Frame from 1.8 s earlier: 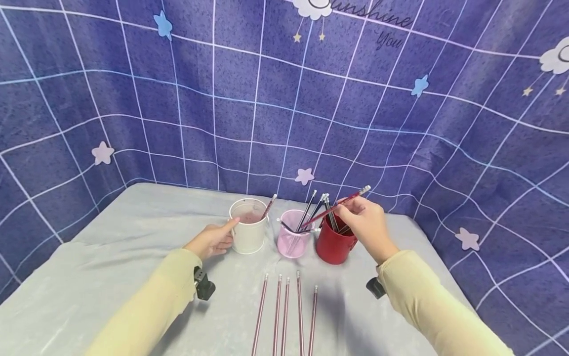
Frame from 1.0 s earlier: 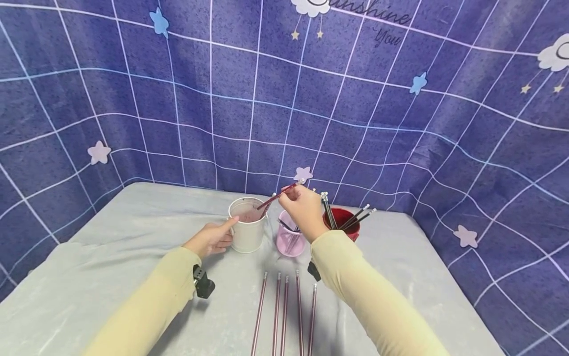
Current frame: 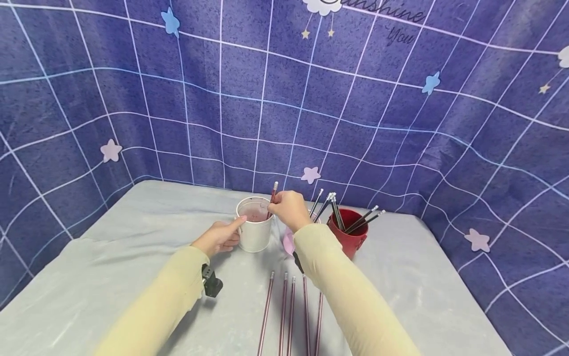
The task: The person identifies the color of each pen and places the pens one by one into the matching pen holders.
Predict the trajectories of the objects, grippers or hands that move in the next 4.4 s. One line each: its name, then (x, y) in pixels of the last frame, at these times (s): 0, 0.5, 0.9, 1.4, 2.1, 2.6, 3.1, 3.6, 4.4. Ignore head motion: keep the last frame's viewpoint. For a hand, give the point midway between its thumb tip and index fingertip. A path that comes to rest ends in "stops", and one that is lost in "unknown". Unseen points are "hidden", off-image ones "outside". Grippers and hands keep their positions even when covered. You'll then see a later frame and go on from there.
red pencil: (272, 202) (270, 213) stops
red pencil: (318, 324) (318, 324) (318, 324) (318, 324) (318, 324) (317, 321) (317, 320) (317, 316) (308, 239)
right hand: (264, 208) (267, 214) (277, 207) (296, 264) (318, 323) (313, 328) (312, 325) (315, 321) (302, 240)

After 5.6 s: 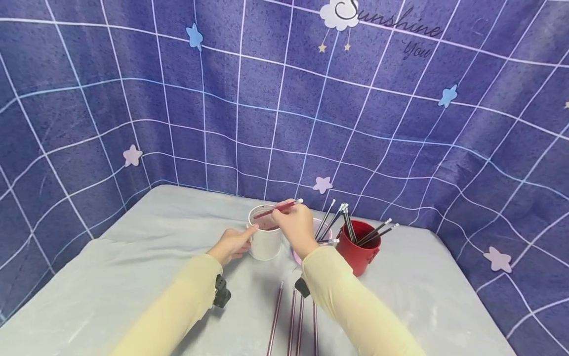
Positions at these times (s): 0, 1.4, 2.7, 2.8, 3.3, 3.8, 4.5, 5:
red pencil: (277, 209) (268, 228) (267, 223) stops
red pencil: (315, 322) (315, 322) (318, 324) (318, 324) (320, 319) (330, 291) (324, 214) (308, 192)
right hand: (268, 212) (260, 231) (314, 318) (313, 318) (315, 310) (321, 277) (320, 214) (305, 189)

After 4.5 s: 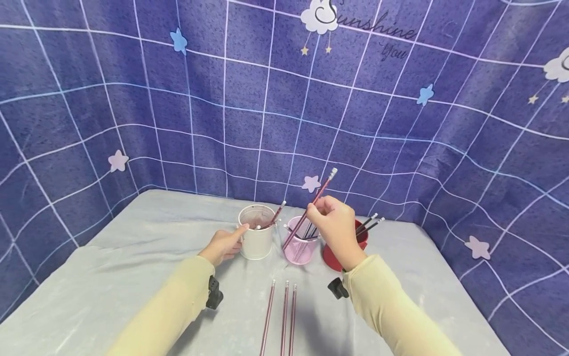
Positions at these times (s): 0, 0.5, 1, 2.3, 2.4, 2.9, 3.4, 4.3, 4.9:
red pencil: (309, 210) (294, 190) (275, 191) (267, 225) stops
right hand: (306, 211) (291, 187) (270, 191) (285, 224) (287, 239) (297, 311) (292, 322) (290, 323) (285, 318)

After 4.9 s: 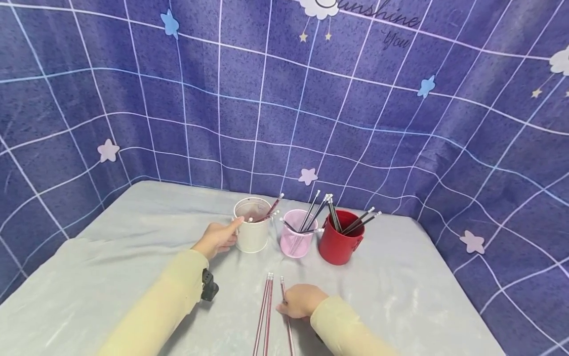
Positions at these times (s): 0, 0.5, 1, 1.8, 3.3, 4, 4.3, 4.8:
red pencil: (287, 317) (291, 318) (297, 310) (298, 273) (282, 200) (274, 200) (275, 186) (265, 205)
right hand: (280, 312) (287, 314) (291, 301) (290, 266) (280, 199) (269, 193) (270, 183) (257, 204)

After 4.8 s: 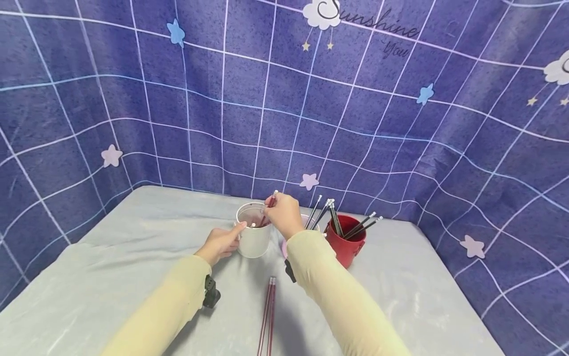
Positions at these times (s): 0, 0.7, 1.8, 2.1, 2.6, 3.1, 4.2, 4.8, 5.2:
red pencil: (272, 318) (272, 318) (272, 318) (272, 318) (272, 318) (272, 320) (273, 320) (277, 318) (282, 302)
right hand: (260, 208) (271, 204) (269, 275) (273, 300) (270, 306) (270, 304) (270, 305) (271, 306) (276, 283)

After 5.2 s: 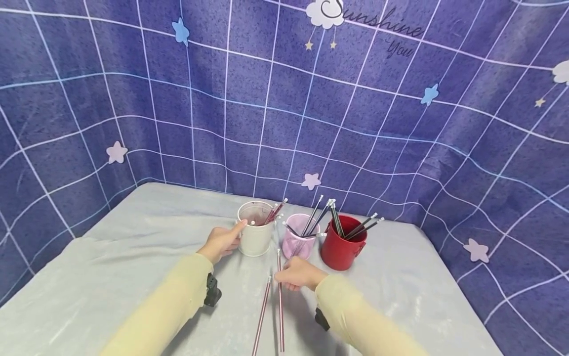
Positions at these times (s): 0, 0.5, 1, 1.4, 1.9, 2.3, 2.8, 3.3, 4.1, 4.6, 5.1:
red pencil: (280, 301) (287, 264) (296, 207) (298, 182) (294, 180) (282, 189) (274, 202) (263, 207) (258, 219) (258, 220) (263, 222)
right hand: (275, 282) (281, 248) (294, 205) (296, 182) (294, 174) (279, 187) (270, 203) (258, 213) (254, 226) (257, 218) (269, 220)

